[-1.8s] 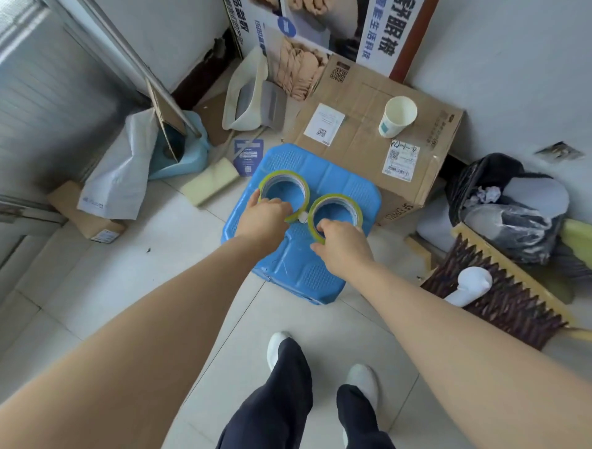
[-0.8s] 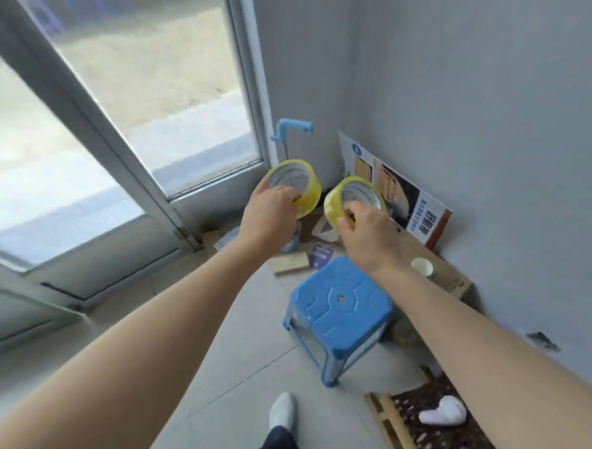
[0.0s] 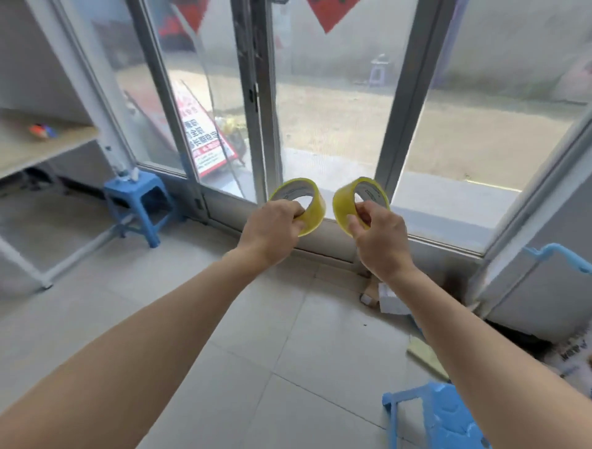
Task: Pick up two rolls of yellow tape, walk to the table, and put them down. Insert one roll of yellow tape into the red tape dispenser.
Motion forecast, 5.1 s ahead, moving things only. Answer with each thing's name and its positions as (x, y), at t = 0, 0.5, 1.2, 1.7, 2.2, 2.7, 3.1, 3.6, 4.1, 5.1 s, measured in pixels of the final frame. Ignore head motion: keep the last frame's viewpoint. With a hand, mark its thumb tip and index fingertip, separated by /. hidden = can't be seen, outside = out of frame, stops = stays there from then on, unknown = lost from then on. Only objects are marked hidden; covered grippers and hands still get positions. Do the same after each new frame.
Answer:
yellow tape roll: (300, 205) (132, 172) (9, 122) outside outside outside outside outside outside outside
yellow tape roll: (361, 204) (183, 146) (81, 94) (17, 88) (4, 81) (7, 74) outside outside outside (9, 132)
left hand: (301, 218)/(300, 221) (137, 181)/(138, 180) (24, 128)/(22, 127) outside outside outside outside outside outside outside
right hand: (352, 211)/(349, 212) (184, 156)/(182, 158) (84, 105)/(81, 110) (20, 99)/(21, 104) (9, 91)/(10, 95) (12, 83)/(14, 87) outside outside (0, 110)/(1, 112) (18, 137)/(18, 140)

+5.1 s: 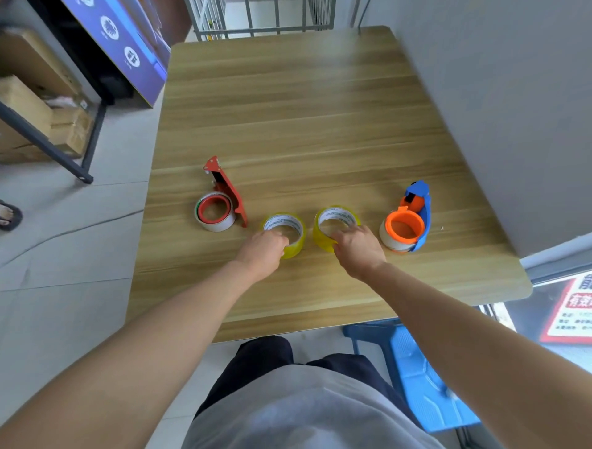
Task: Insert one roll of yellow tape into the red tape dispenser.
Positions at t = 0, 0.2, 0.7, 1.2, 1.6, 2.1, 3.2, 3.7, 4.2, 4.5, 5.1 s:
red tape dispenser: (223, 196) (223, 196) (223, 196) (223, 196) (223, 193) (224, 191) (245, 86) (268, 93) (290, 130) (297, 152) (312, 147)
empty white and green tape core: (215, 213) (215, 213) (215, 213) (215, 213) (215, 207) (211, 202) (204, 76) (220, 86) (218, 172) (220, 199) (215, 204)
left hand: (277, 247)/(280, 246) (273, 247)/(278, 247) (274, 223)/(279, 220) (226, 206)/(235, 201) (221, 217)/(221, 215) (217, 214)/(222, 213) (224, 120)/(226, 111) (228, 99)/(219, 101) (225, 185)/(222, 182) (228, 215)/(228, 216) (287, 244)/(283, 237)
right hand: (342, 241)/(336, 239) (344, 244)/(327, 233) (319, 212)/(319, 210) (283, 186)/(284, 181) (250, 194)/(250, 199) (253, 181)/(254, 185) (230, 79)/(231, 95) (238, 92)/(238, 99) (257, 128)/(284, 139) (268, 149)/(286, 161) (285, 142)/(309, 152)

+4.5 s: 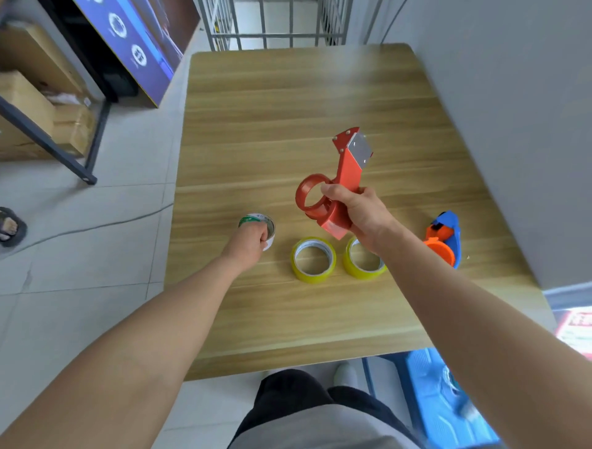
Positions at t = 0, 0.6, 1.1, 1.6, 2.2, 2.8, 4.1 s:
yellow tape roll: (314, 259) (318, 259) (313, 221) (287, 164) (265, 164) (280, 165) (285, 181)
red tape dispenser: (337, 185) (356, 184) (375, 185) (375, 140) (337, 140) (351, 140) (340, 147)
left hand: (259, 241)/(260, 244) (321, 273)/(314, 265) (314, 224)/(309, 218) (276, 150)/(283, 154) (257, 155)/(271, 158) (273, 142)/(274, 143) (261, 166)/(275, 140)
right hand: (317, 189)/(327, 195) (338, 186)/(352, 189) (356, 192)/(369, 191) (352, 147)/(362, 148) (313, 153)/(335, 146) (328, 156)/(355, 143) (315, 166)/(342, 150)

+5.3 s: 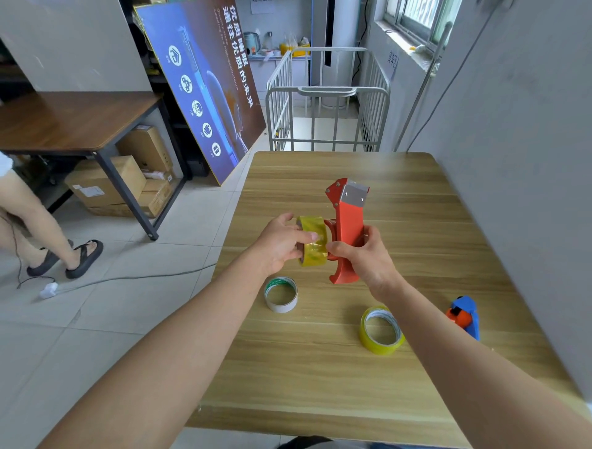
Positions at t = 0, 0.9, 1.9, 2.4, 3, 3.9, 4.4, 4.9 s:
yellow tape roll: (314, 241) (324, 233) (317, 240) (317, 254) (318, 244) (316, 240) (314, 249) (312, 250)
red tape dispenser: (347, 230) (353, 230) (347, 235) (340, 247) (326, 265) stops
left hand: (318, 237)/(300, 220) (332, 241)/(307, 202) (340, 240)/(309, 214) (327, 233)/(333, 236) (307, 241)/(317, 218) (320, 242)/(307, 228) (319, 242)/(319, 228) (316, 240)/(315, 239)
right hand: (325, 245)/(348, 229) (329, 249)/(353, 229) (327, 260)/(335, 232) (329, 273)/(318, 251) (329, 277)/(323, 266) (321, 283)/(319, 260) (321, 291)/(316, 265) (321, 291)/(316, 264)

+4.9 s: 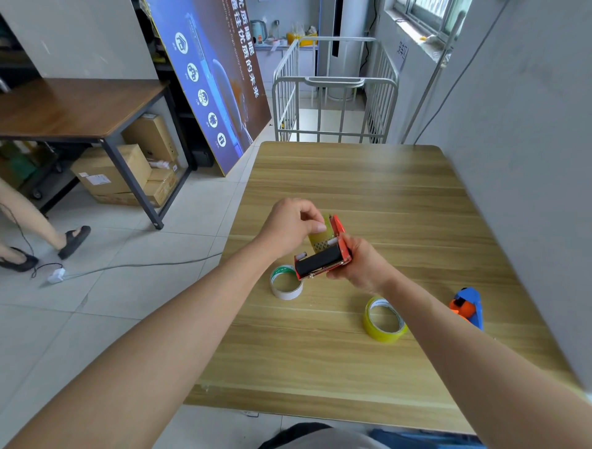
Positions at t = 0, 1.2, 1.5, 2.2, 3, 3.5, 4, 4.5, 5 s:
yellow tape roll: (321, 236) hidden hidden hidden hidden (357, 295) (349, 286) (356, 260) (351, 251)
red tape dispenser: (329, 251) (330, 271) (324, 269) (335, 287) (341, 282) (337, 269) (331, 258) (328, 254) (326, 246)
left hand: (325, 226)/(324, 225) (307, 229)/(309, 216) (288, 225)/(298, 223) (283, 215)/(276, 203) (300, 214)/(304, 211) (322, 255)/(332, 251) (317, 266)/(323, 253) (315, 267)/(316, 256) (317, 264)/(320, 251)
right hand: (328, 277)/(324, 250) (324, 290)/(317, 281) (323, 289)/(311, 279) (332, 303)/(327, 300) (325, 278)/(336, 289) (333, 268)/(336, 267) (332, 263)/(336, 264) (333, 269)/(335, 263) (330, 264)/(330, 257)

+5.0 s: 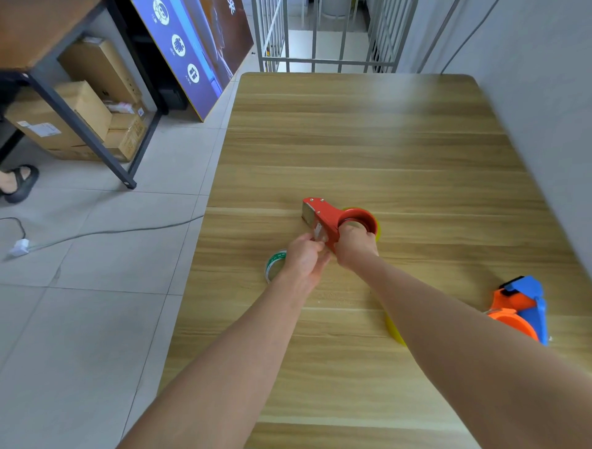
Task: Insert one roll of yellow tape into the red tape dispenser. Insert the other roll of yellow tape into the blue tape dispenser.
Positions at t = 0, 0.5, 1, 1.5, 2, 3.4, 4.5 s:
yellow tape roll: (370, 229) (368, 230) (368, 238) (368, 246) stops
blue and orange tape dispenser: (518, 310) (518, 310) (518, 310) (518, 310) (518, 310) (531, 312) (523, 179)
left hand: (327, 251)/(331, 234) (329, 253)/(338, 237) (322, 256)/(326, 249) (346, 234)/(349, 222) (449, 276)/(457, 260) (526, 353)/(532, 360) (512, 227)/(498, 220)
right hand: (342, 246)/(342, 235) (341, 243)/(341, 235) (336, 237)/(344, 229) (361, 202)/(369, 191) (482, 234)/(482, 227) (544, 327)/(549, 333) (536, 200)/(534, 195)

